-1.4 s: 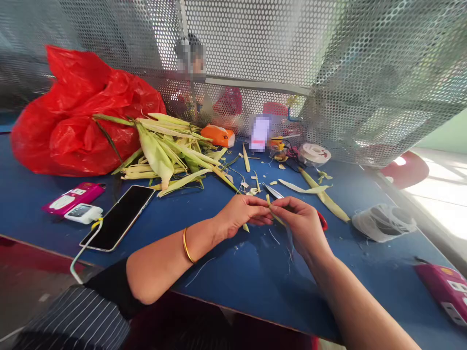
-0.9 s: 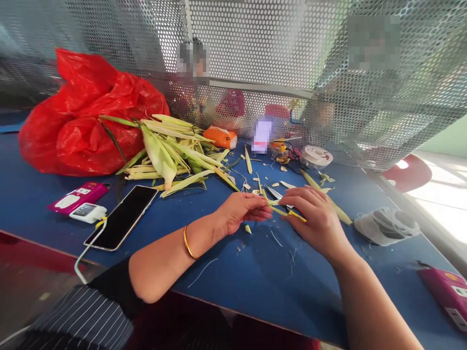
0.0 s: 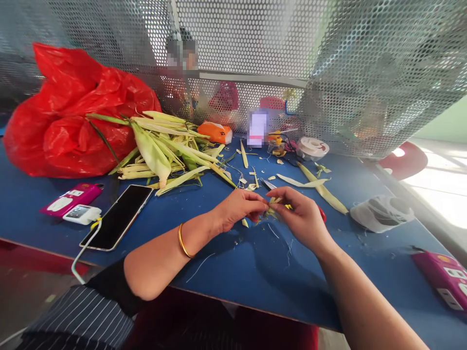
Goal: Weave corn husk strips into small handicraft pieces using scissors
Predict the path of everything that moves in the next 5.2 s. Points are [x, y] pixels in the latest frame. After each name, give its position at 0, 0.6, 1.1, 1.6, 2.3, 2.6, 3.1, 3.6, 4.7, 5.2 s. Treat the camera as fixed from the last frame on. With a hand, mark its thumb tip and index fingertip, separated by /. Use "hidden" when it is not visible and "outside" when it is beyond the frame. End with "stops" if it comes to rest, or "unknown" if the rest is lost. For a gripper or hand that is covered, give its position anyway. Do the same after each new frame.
small woven corn husk piece: [269, 208] [269, 204] [267, 202] [264, 200] [264, 206] [264, 204] [260, 203] stops
left hand: [272, 209]/[268, 211] [279, 203]/[270, 201] [276, 202]/[268, 199] [271, 198]/[264, 197] [272, 204]/[265, 203] [273, 208]/[270, 206] [264, 208]/[263, 207] [268, 204]/[263, 203] [265, 195]/[262, 195] [266, 199]/[264, 199]
right hand: [273, 203]/[269, 198] [272, 199]/[272, 196] [274, 199]/[274, 198] [280, 196]/[275, 184] [275, 201]/[269, 207] [270, 203]/[273, 211] [265, 203]/[267, 209] [271, 201]/[268, 205] [343, 188]/[338, 192] [367, 231]/[359, 231]

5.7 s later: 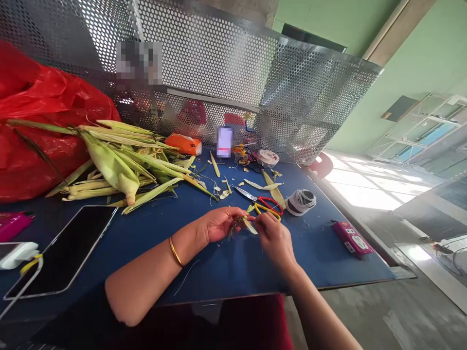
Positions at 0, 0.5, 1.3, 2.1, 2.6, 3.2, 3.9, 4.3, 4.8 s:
small woven corn husk piece: [242, 222] [241, 223] [227, 207] [227, 205] [226, 199] [228, 199] [231, 198] [232, 203] [240, 203]
scissors with red and yellow handles: [262, 202] [262, 202] [285, 234] [288, 221] [275, 237] stops
left hand: [248, 215]/[248, 214] [245, 217]/[247, 218] [231, 199]/[233, 199] [231, 199]/[232, 199] [229, 198]/[231, 198] [233, 198]/[231, 197] [235, 194]/[232, 196] [242, 205]/[236, 201] [245, 205]/[243, 198]
right hand: [259, 223]/[254, 227] [257, 233]/[252, 233] [281, 241]/[276, 227] [277, 216]/[276, 221] [239, 205]/[237, 200] [233, 192]/[231, 195] [236, 194]/[237, 199] [236, 197]/[236, 203] [238, 197]/[244, 200]

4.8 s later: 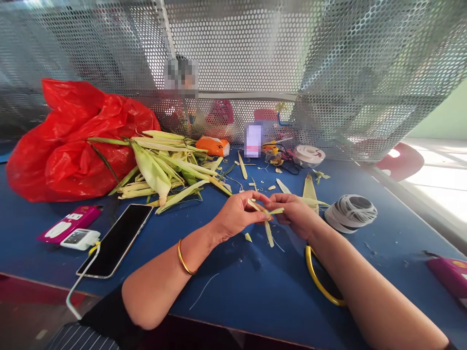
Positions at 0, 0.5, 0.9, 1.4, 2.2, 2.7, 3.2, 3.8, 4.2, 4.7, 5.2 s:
small woven corn husk piece: [266, 213] [251, 207] [252, 206] [264, 219] [253, 204] [266, 222] [252, 202] [257, 213] [264, 216] [252, 208] [253, 201]
left hand: [272, 216]/[270, 207] [255, 199]/[255, 198] [257, 205]/[257, 204] [272, 223]/[266, 219] [256, 203]/[257, 201] [273, 224]/[264, 213] [256, 197]/[253, 197] [268, 214]/[259, 209] [273, 218]/[267, 210] [257, 202]/[255, 203] [249, 204]/[251, 203]
right hand: [264, 205]/[271, 208] [262, 204]/[260, 212] [258, 212]/[258, 221] [264, 198]/[270, 206] [258, 209]/[257, 217] [265, 198]/[271, 206] [260, 203]/[262, 212] [263, 200]/[267, 210] [260, 205]/[265, 211] [260, 202]/[261, 211] [259, 206]/[258, 212]

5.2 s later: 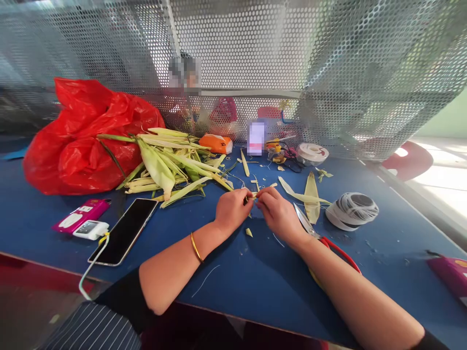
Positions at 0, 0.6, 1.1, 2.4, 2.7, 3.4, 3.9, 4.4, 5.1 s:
small woven corn husk piece: [254, 196] [261, 219] [249, 226] [249, 226] [249, 226] [251, 224] [251, 225] [252, 222] [250, 226]
left hand: [250, 200]/[252, 199] [256, 225]/[252, 220] [240, 214]/[241, 218] [258, 214]/[254, 213] [257, 212]/[253, 212] [254, 212]/[253, 210] [256, 213]/[251, 210] [254, 215]/[250, 212] [252, 213]/[249, 214]
right hand: [259, 202]/[258, 208] [257, 206]/[258, 212] [254, 212]/[252, 218] [260, 201]/[255, 199] [259, 210]/[255, 206] [257, 216]/[257, 218] [259, 209]/[257, 208] [255, 215]/[249, 208] [254, 216]/[249, 207]

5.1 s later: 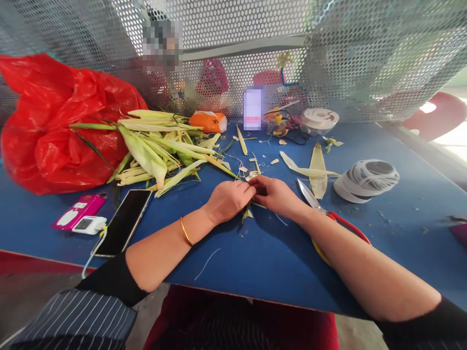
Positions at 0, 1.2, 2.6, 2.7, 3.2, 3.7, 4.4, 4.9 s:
small woven corn husk piece: [247, 209] [247, 198] [247, 192] [246, 196] [249, 200] [249, 205] [246, 209] [246, 209]
left hand: [250, 194]/[248, 195] [251, 188]/[248, 191] [245, 189]/[243, 191] [249, 189]/[245, 190] [255, 185]/[245, 186] [256, 190]/[246, 190] [257, 192]/[252, 199] [257, 194]/[254, 198]
right hand: [253, 197]/[247, 188] [256, 189]/[249, 189] [256, 180]/[257, 180] [255, 182]/[256, 182] [257, 184]/[255, 184] [254, 187]/[252, 189] [254, 185]/[248, 189] [255, 185]/[249, 187]

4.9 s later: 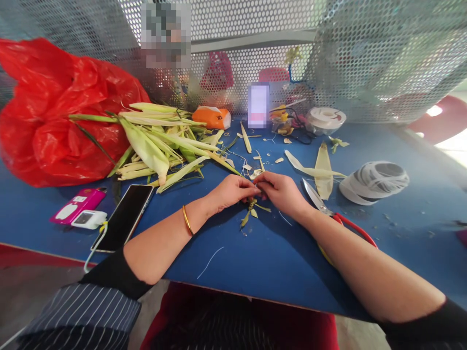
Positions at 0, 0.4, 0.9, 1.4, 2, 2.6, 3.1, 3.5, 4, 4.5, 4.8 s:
small woven corn husk piece: [251, 207] [253, 206] [254, 202] [251, 199] [251, 199] [251, 199] [252, 197] [253, 198] [251, 194] stops
left hand: [262, 192]/[259, 197] [256, 185]/[254, 194] [256, 188]/[255, 187] [250, 190]/[254, 189] [253, 188]/[252, 187] [255, 189]/[253, 187] [252, 186]/[253, 187] [253, 186]/[253, 187] [250, 182]/[248, 184] [251, 180]/[245, 183] [254, 177]/[247, 180]
right hand: [260, 183]/[253, 186] [254, 189]/[258, 192] [257, 194]/[259, 198] [262, 190]/[253, 185] [257, 191]/[256, 186] [258, 189]/[258, 185] [258, 189]/[253, 187] [259, 188]/[257, 189] [268, 194]/[268, 197] [258, 189]/[258, 192] [258, 187]/[261, 189]

